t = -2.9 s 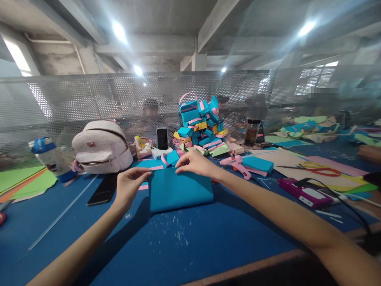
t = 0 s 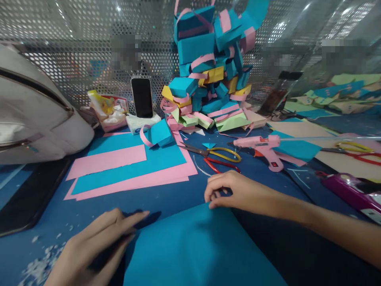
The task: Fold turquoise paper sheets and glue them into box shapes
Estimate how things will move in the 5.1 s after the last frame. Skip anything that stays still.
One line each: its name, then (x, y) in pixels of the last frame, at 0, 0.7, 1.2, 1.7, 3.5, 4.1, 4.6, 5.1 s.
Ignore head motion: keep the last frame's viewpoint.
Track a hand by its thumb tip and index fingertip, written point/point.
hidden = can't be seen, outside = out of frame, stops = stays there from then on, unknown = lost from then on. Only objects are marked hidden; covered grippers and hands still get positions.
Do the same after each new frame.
turquoise paper sheet: (196, 256) outside outside (202, 265) (185, 234) (194, 260) (198, 269) (201, 273)
left hand: (131, 237)/(147, 213) (130, 261)/(138, 225) (137, 250)/(140, 231) (138, 230)/(153, 231) (153, 275)/(174, 246) outside outside outside
right hand: (209, 207)/(209, 206) (173, 237)/(170, 232) (171, 234)/(169, 227) (171, 219)/(171, 219) (179, 235)/(172, 226) (179, 238)/(174, 230) (180, 236)/(178, 229) (181, 238)/(185, 236)

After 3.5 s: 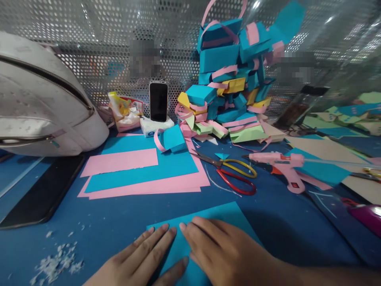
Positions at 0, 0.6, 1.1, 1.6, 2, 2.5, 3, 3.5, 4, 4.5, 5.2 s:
turquoise paper sheet: (199, 250) (210, 282) outside outside outside (212, 283) outside outside outside outside outside
left hand: outside/(187, 262) outside outside outside outside unknown
right hand: (193, 251)/(184, 238) (193, 253)/(187, 243) (193, 251)/(190, 242) (195, 254)/(198, 252) (194, 252)/(199, 253) (196, 252)/(202, 255) (198, 258)/(204, 257) (201, 260)/(207, 264) (201, 249)/(203, 246) (205, 253)/(200, 239) (227, 240)/(221, 211)

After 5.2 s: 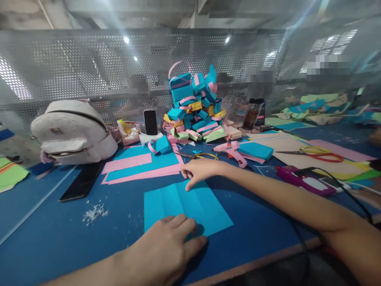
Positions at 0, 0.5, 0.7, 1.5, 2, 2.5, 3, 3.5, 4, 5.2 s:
turquoise paper sheet: (185, 211) (176, 208) (173, 206) (168, 202) (160, 186) (162, 194) (190, 211) (183, 211) (183, 200) (184, 207)
left hand: (193, 255)/(212, 242) (150, 177)/(150, 161) (148, 182)/(152, 181) (143, 182)/(148, 177) (127, 176)/(131, 169) (127, 178)/(131, 173) (158, 217)/(171, 208) (153, 212)/(164, 211) (151, 210)/(166, 201) (150, 210)/(168, 197)
right hand: (188, 191)/(188, 179) (182, 177)/(184, 175) (180, 175)/(180, 172) (180, 174)/(179, 167) (184, 165)/(182, 161) (185, 166)/(185, 165) (177, 175)/(175, 174) (166, 182)/(164, 183) (166, 181)/(164, 172) (195, 192)/(193, 200)

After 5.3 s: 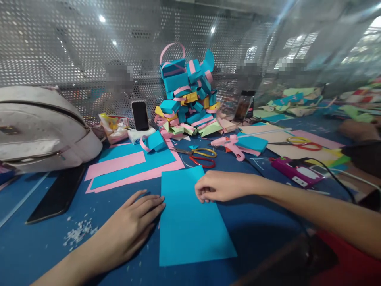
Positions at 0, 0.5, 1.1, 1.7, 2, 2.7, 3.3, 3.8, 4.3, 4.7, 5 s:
turquoise paper sheet: (190, 211) (190, 212) (192, 216) (191, 222) (192, 219) (190, 213) (192, 218) (190, 213) (191, 213) (191, 219) (186, 203)
thin pale paper strip: (187, 164) (187, 164) hidden hidden hidden hidden (190, 164) (177, 149) (183, 151) stops
left hand: (150, 221)/(171, 204) (150, 222)/(172, 207) (150, 224)/(172, 212) (150, 254)/(174, 240) (148, 255)/(173, 239) (148, 253)/(172, 238) (148, 250)/(173, 236) (149, 254)/(173, 233) (148, 239)/(171, 226) (151, 212)/(168, 206) (167, 226)/(179, 195)
right hand: (207, 195)/(204, 205) (224, 212)/(224, 226) (241, 242)/(243, 257) outside (199, 208)/(206, 210) (197, 173)/(204, 177) (192, 170)/(197, 167) (183, 147)/(182, 149) (186, 174)/(191, 170) (191, 174)/(200, 173) (195, 161)/(198, 163)

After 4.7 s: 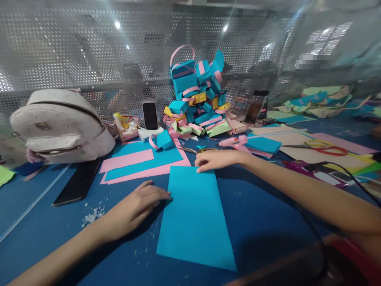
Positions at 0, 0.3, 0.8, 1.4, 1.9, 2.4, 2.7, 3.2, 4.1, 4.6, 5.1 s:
turquoise paper sheet: (195, 213) (192, 198) (187, 182) (183, 184) (181, 182) (181, 182) (182, 182) (184, 182) (182, 185) stops
left hand: (159, 203)/(174, 199) (172, 215)/(185, 188) (165, 223)/(180, 212) (169, 222)/(177, 214) (161, 220)/(172, 213) (161, 214)/(171, 211) (158, 221)/(171, 217) (176, 214)/(179, 208) (140, 187)/(147, 191) unknown
right hand: (197, 172)/(206, 171) (202, 158)/(205, 160) (214, 175)/(205, 167) (190, 215)/(180, 212) (187, 213)/(175, 214) (188, 214)/(178, 210) (189, 212)/(179, 210) (189, 214)/(177, 212) (191, 215)/(178, 212) (191, 216)/(177, 212) (191, 215)/(181, 212)

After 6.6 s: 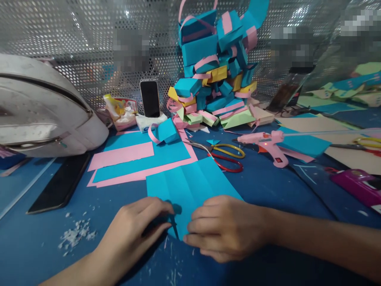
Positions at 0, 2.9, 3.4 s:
right hand: (200, 253)/(187, 240) (194, 237)/(182, 232) (187, 231)/(177, 232)

